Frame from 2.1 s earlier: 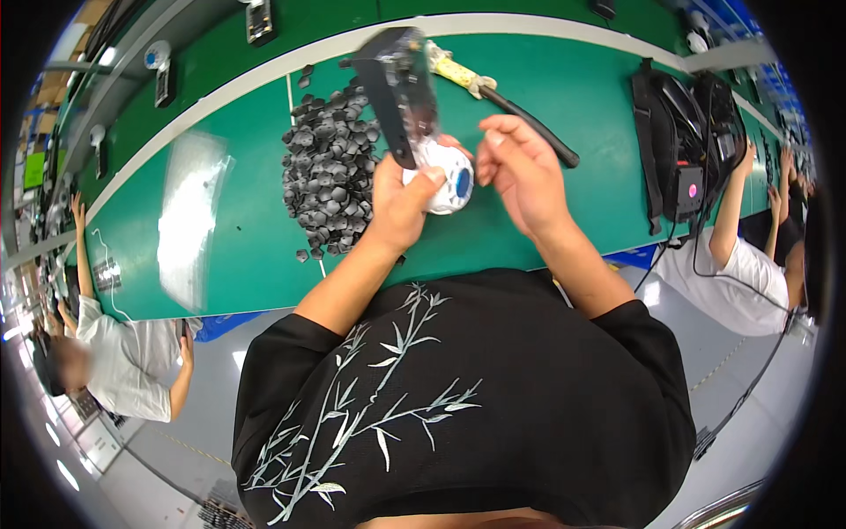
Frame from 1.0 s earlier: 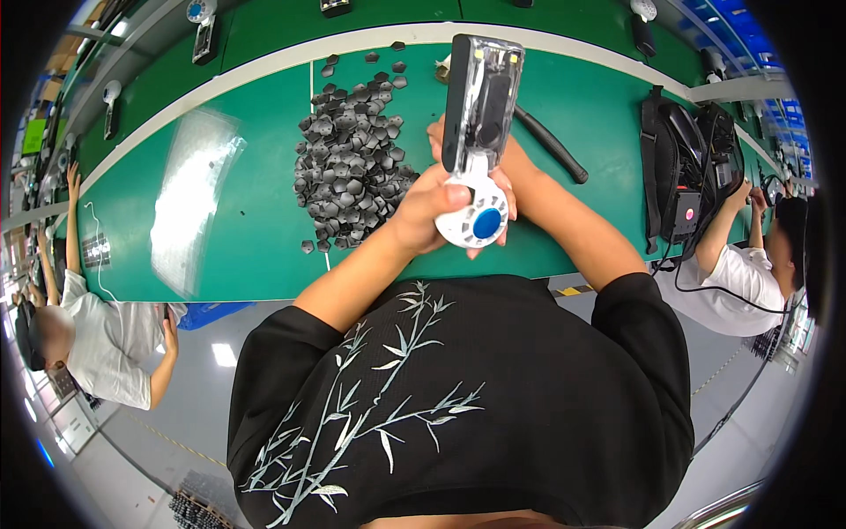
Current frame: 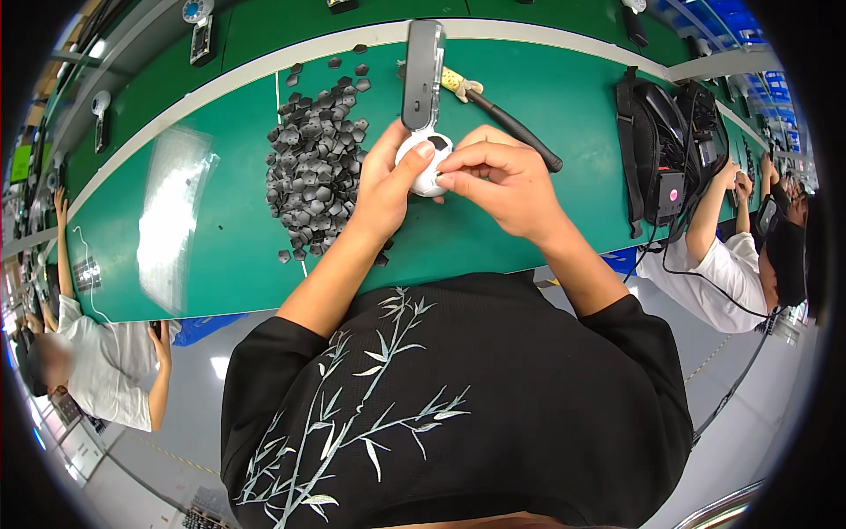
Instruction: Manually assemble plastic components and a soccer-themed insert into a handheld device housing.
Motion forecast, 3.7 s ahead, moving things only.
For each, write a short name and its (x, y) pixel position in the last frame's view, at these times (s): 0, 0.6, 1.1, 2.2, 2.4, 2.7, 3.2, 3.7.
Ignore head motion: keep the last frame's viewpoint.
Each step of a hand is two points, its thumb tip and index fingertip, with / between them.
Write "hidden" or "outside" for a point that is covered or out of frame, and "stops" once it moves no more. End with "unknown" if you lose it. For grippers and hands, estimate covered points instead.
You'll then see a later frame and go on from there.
black handheld device with white ball head: (424, 112) (433, 121) (428, 118) (406, 119) (394, 113) (406, 127) (413, 129) (409, 139)
black pentagon insert: (440, 173) (435, 168) hidden hidden (382, 161) (386, 134) (405, 123) (413, 129)
black pentagon insert: hidden hidden hidden hidden hidden (449, 122) (425, 156) (416, 167)
left hand: (425, 149)/(430, 115) (445, 176)/(431, 109) (445, 197)/(416, 111) (409, 180)/(386, 99) (383, 163)/(381, 103) (377, 143)/(395, 111) (419, 167)/(413, 106) (430, 184)/(420, 112)
right hand: (449, 184)/(444, 160) (447, 179)/(451, 128) (462, 144)/(462, 115) (384, 118)/(382, 111) (408, 111)/(411, 108) (447, 131)/(450, 129) (429, 176)/(445, 153) (437, 176)/(437, 134)

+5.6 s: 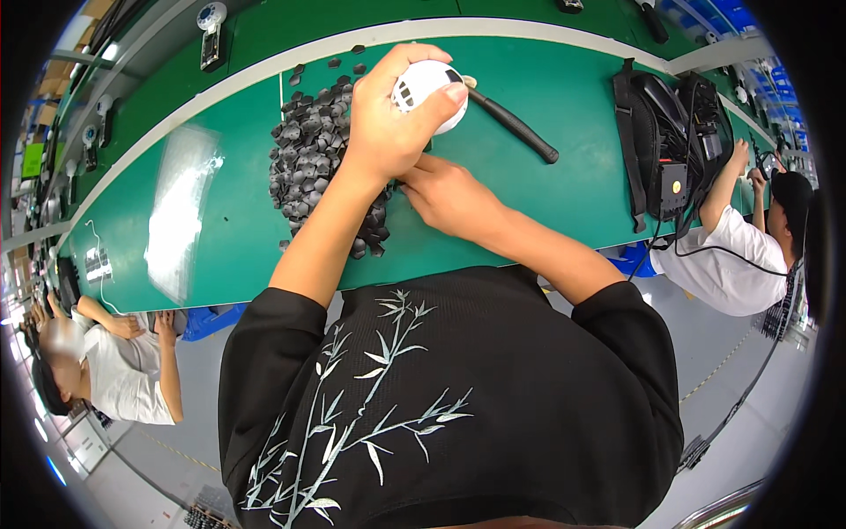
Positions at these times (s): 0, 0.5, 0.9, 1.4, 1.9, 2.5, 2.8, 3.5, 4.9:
black handheld device with white ball head: (428, 101) (398, 107) (403, 107) (418, 103) (411, 102) (408, 93) (392, 82) (349, 103) (409, 146)
black pentagon insert: (453, 77) (410, 89) (419, 93) (437, 92) (428, 92) (424, 73) (385, 35) hidden hidden
black pentagon insert: hidden (419, 155) (422, 133) (426, 131) (426, 129) (424, 112) (399, 68) (321, 47) (416, 67)
left hand: (449, 91)/(444, 58) (392, 104)/(408, 60) (397, 109)/(404, 60) (441, 150)/(430, 59) (444, 146)/(419, 60) (441, 121)/(405, 48) (423, 90)/(381, 37) (335, 58)/(318, 50) (392, 69)/(423, 81)
right hand: (411, 192)/(409, 187) (431, 178)/(421, 165) (429, 140)/(424, 113) (445, 137)/(433, 59) (452, 148)/(433, 58) (441, 131)/(443, 69) (427, 175)/(415, 160) (393, 212)/(383, 198) (466, 164)/(457, 149)

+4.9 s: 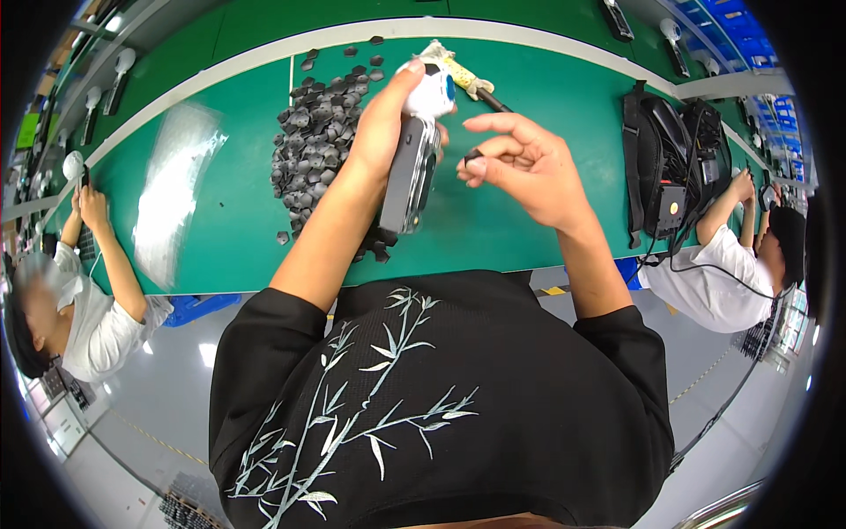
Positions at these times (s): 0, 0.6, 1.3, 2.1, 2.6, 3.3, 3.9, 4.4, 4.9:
black handheld device with white ball head: (416, 148) (428, 177) (431, 175) (461, 170) (468, 106) outside outside outside (627, 45)
black pentagon insert: (432, 69) (467, 111) (468, 114) hidden hidden hidden hidden hidden hidden
black pentagon insert: (472, 156) (456, 140) (460, 141) (481, 119) (494, 64) hidden hidden hidden hidden
left hand: (409, 68)/(435, 84) (449, 104)/(463, 128) (449, 104)/(473, 138) (494, 161)/(486, 101) (480, 144)/(464, 84) (435, 218)/(418, 172) (446, 170)/(428, 148) (450, 189)/(434, 171) (457, 198)/(445, 181)
right hand: (475, 172)/(467, 157) (466, 150)/(464, 129) (469, 149)/(471, 99) (458, 163)/(467, 104) (473, 98)/(489, 46) (499, 21)/outside (507, 0)/outside outside (587, 11)/(600, 8)

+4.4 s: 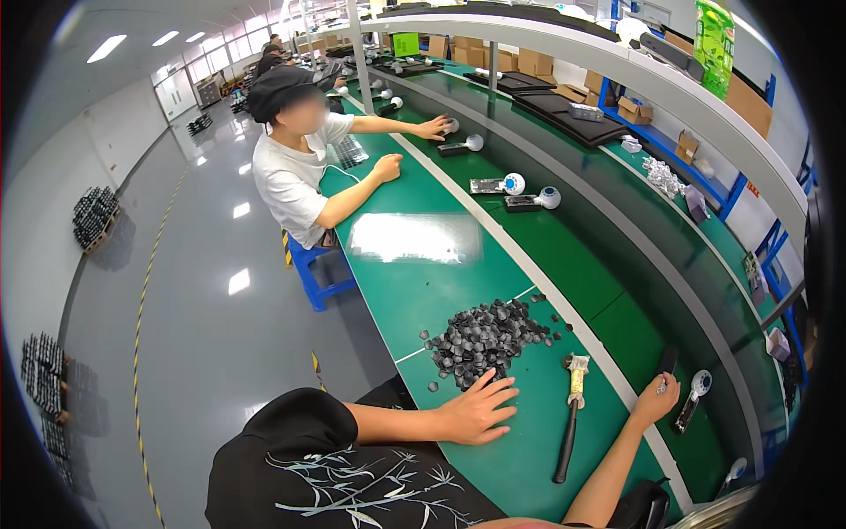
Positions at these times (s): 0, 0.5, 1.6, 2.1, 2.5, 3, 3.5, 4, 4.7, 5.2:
black handheld device with white ball head: (665, 372) (646, 399) stops
black handheld device with white ball head: (693, 399) (700, 412) (725, 411) (573, 412) (489, 377) (535, 355) (577, 386) (575, 389) (565, 383) (565, 383)
black pentagon insert: hidden hidden hidden hidden hidden hidden (558, 452) (542, 396) hidden hidden
left hand: (505, 427)/(512, 411) (502, 434)/(509, 420) (504, 431)/(494, 429) (506, 390)/(519, 411) (439, 368)/(458, 385) (502, 347)/(517, 364) (546, 378)/(562, 385) (540, 377)/(560, 381) (537, 387)/(556, 380) (536, 390)/(555, 383)
right hand: (659, 380)/(664, 376) (686, 415)/(697, 418) (720, 404)/(716, 400) (566, 392)/(571, 366) (491, 375)/(499, 357) (520, 387)/(522, 383) (561, 450)/(563, 444) (543, 400)/(553, 394) (535, 390)/(550, 384) (536, 391)/(553, 383)

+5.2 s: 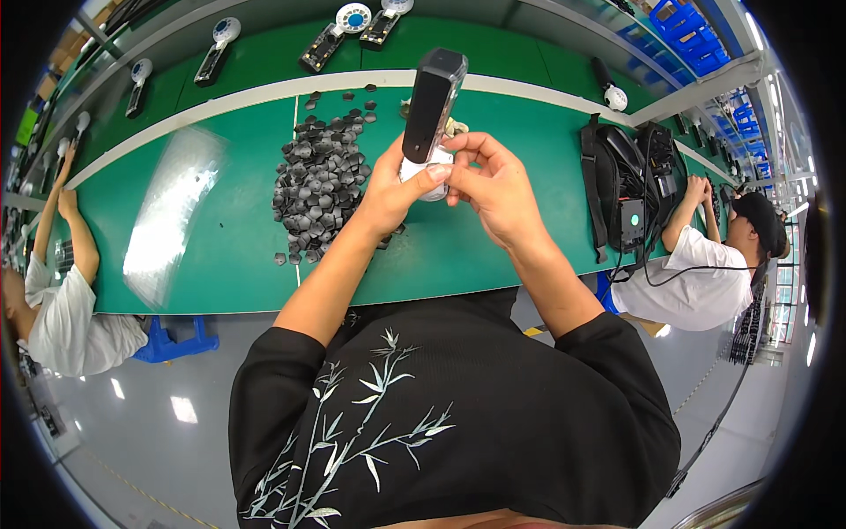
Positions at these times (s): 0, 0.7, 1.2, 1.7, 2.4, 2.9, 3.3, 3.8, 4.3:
black handheld device with white ball head: (430, 130) (380, 117) (411, 127) (421, 131) (430, 140) (438, 144) (434, 137) (395, 111) (396, 118)
black pentagon insert: hidden hidden hidden (458, 169) (441, 177) hidden hidden hidden hidden
left hand: (439, 172)/(444, 145) (388, 131)/(402, 118) (407, 137)/(422, 134) (417, 143)/(426, 130) (430, 156)/(418, 122) (444, 170)/(431, 122) (433, 170)/(432, 121) (394, 146)/(399, 106) (400, 143)/(389, 100)
right hand: (442, 173)/(446, 149) (410, 232)/(407, 218) (435, 222)/(423, 216) (468, 174)/(458, 163) (449, 180)/(447, 177) (449, 181)/(451, 171) (463, 173)/(461, 166) (407, 226)/(403, 213) (406, 226)/(397, 212)

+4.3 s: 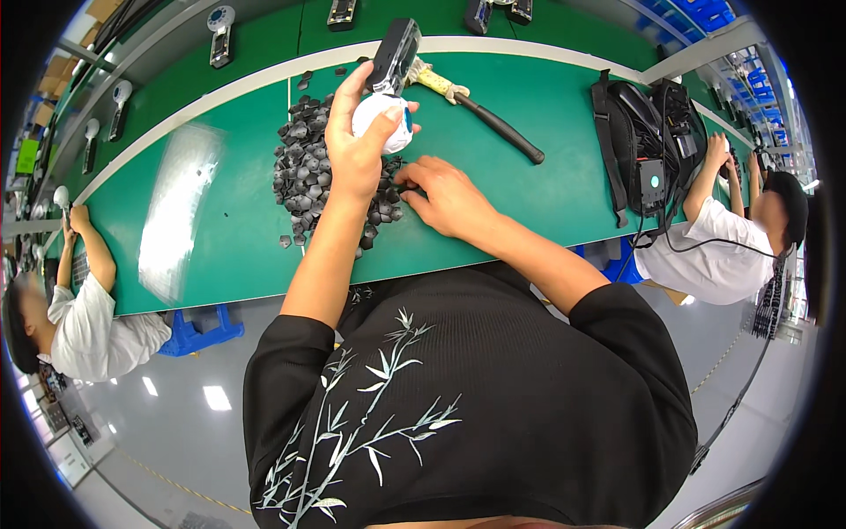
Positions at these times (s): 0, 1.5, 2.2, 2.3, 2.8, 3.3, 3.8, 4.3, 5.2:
black handheld device with white ball head: (389, 87) (453, 138) (467, 138) (469, 140) (472, 139) (464, 141) (461, 148) (493, 150) (468, 203)
black pentagon insert: hidden (520, 128) (493, 127) (491, 126) hidden hidden hidden (513, 146) (483, 173)
left hand: (395, 112)/(380, 70) (476, 149)/(466, 103) (490, 157)/(466, 101) (499, 156)/(468, 99) (502, 155)/(503, 110) (496, 158)/(499, 133) (496, 162)/(497, 139) (536, 164)/(514, 137) (392, 164)/(442, 145)
right hand: (413, 196)/(402, 182) (530, 137)/(522, 125) (501, 119)/(505, 130) (496, 117)/(495, 126) (490, 113)/(466, 101) (486, 114)/(456, 110) (460, 112)/(441, 126) (489, 118)/(474, 123) (482, 183)/(469, 127)

